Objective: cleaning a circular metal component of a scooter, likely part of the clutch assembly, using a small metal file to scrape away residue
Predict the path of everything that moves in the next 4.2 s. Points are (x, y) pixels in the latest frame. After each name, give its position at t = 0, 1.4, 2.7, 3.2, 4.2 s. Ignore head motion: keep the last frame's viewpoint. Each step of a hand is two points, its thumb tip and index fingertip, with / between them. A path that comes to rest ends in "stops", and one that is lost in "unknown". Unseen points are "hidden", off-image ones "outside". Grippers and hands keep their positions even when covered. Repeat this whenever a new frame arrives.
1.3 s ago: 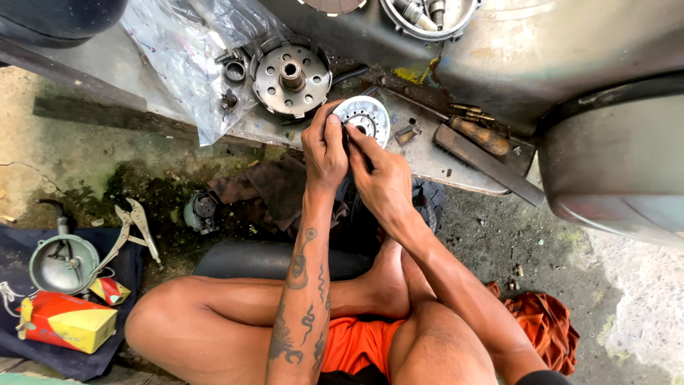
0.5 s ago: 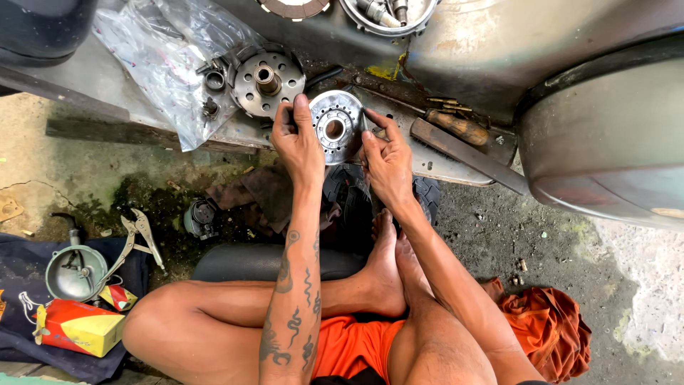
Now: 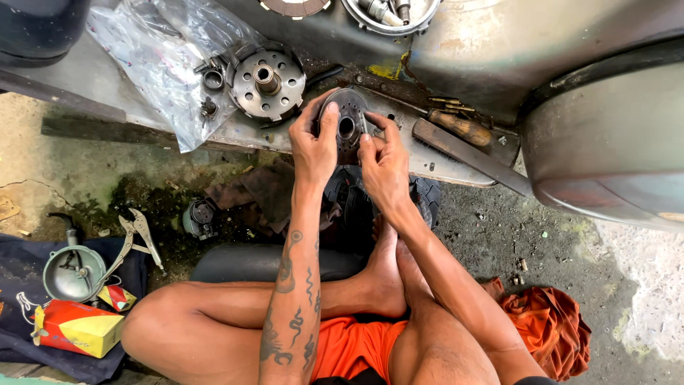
left hand: (330, 104)/(337, 91) (326, 114)/(333, 104) stops
right hand: (369, 137)/(366, 115) (349, 127)/(342, 111) stops

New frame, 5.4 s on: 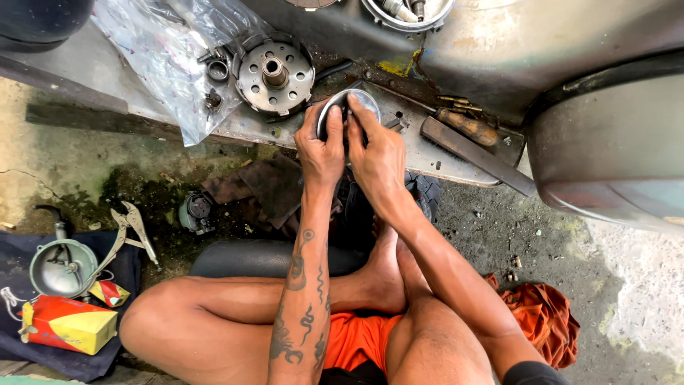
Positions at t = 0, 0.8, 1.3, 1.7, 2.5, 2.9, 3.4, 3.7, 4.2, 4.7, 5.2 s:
left hand: (331, 108)/(339, 98) (340, 88)/(341, 114) (346, 110)/(354, 87) (346, 110)/(352, 93) (342, 110)/(348, 97) stops
right hand: (354, 119)/(348, 99) (386, 119)/(377, 111) (373, 135)/(367, 115) (363, 123)/(355, 109) (359, 124)/(353, 109) (357, 123)/(352, 106) (357, 123)/(352, 105) (358, 125)/(351, 107) (360, 129)/(353, 111) stops

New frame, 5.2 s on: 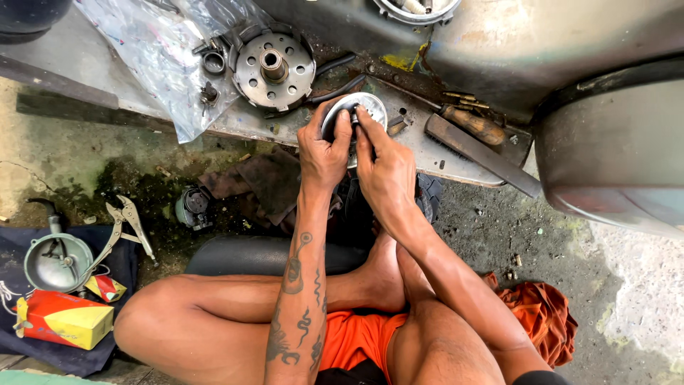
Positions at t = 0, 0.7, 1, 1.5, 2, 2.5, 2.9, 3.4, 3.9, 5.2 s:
round perforated metal clutch plate: (354, 127) (370, 143) (371, 152) (358, 132) (356, 123) stops
small thin metal file: hidden (418, 134) (424, 132) (394, 127) (363, 121) (360, 119) hidden hidden hidden hidden
left hand: (343, 111)/(350, 98) (331, 133)/(351, 109) (358, 116)/(358, 134) (340, 109)/(350, 92) (344, 114)/(353, 89) (346, 114)/(352, 90) stops
right hand: (364, 129)/(360, 110) (410, 131)/(402, 138) (409, 127)/(406, 135) (388, 140)/(386, 114) (367, 125)/(359, 110) (363, 123)/(357, 106) (366, 116)/(361, 100) (367, 116)/(362, 97) (364, 121)/(359, 101) (360, 127)/(354, 105)

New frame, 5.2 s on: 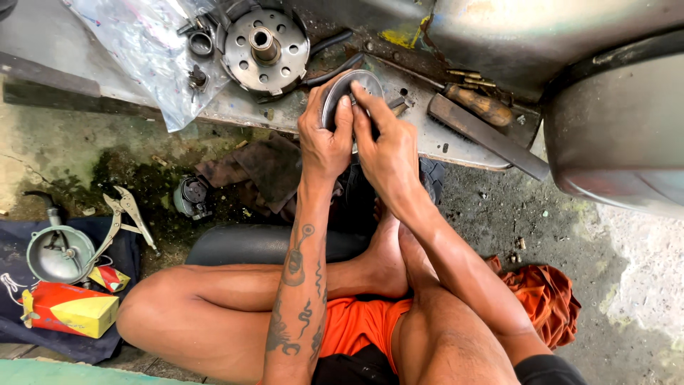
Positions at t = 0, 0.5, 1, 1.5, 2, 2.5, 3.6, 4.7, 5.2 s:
left hand: (344, 97)/(348, 74) (340, 91)/(346, 83) (336, 88)/(353, 65) (328, 87)/(342, 81) (325, 90)/(340, 89) (327, 90)/(342, 89) (331, 91)/(347, 82) (343, 87)/(352, 81) (341, 87)/(350, 84)
right hand: (359, 110)/(352, 86) (393, 108)/(389, 98) (369, 121)/(367, 94) (353, 109)/(346, 94) (347, 111)/(337, 97) (353, 114)/(345, 101) (359, 103)/(353, 82) (365, 106)/(356, 84) (365, 108)/(353, 86)

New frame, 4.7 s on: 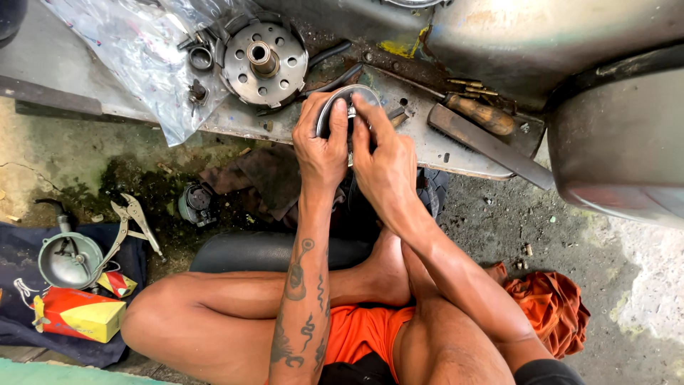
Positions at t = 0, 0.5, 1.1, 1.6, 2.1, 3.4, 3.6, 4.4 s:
round perforated metal clutch plate: (348, 121) (348, 123) (347, 123) (356, 128) (377, 187) (398, 190) (403, 193) (385, 204)
small thin metal file: hidden hidden hidden (413, 136) (446, 228) (453, 258) (460, 262) hidden
left hand: (340, 101)/(349, 94) (337, 102)/(348, 98) (336, 104)/(346, 97) (293, 106)/(342, 93) (216, 285)/(337, 143) (174, 224)/(376, 114) (195, 207)/(367, 136) (323, 211)/(361, 114)
right hand: (362, 120)/(353, 98) (362, 121)/(351, 100) (364, 123)/(355, 102) (424, 104)/(402, 111) (491, 96)/(472, 115) (522, 134)/(511, 165) (528, 146)/(515, 172) (453, 92)/(440, 122)

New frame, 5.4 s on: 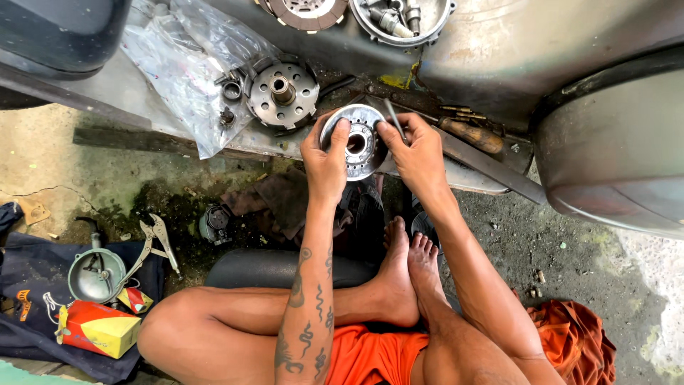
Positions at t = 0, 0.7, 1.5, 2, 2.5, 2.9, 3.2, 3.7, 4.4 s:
round perforated metal clutch plate: (355, 143) (361, 134) stops
small thin metal file: (399, 127) (369, 127) (367, 123) (368, 118) (369, 120) (369, 120) stops
left hand: (345, 122)/(351, 113) (350, 123)/(359, 100) (351, 118)/(359, 93) stops
right hand: (379, 123)/(381, 120) (372, 141)/(365, 118) (373, 132)/(365, 117) (374, 127)/(366, 114) (376, 128)/(367, 115) stops

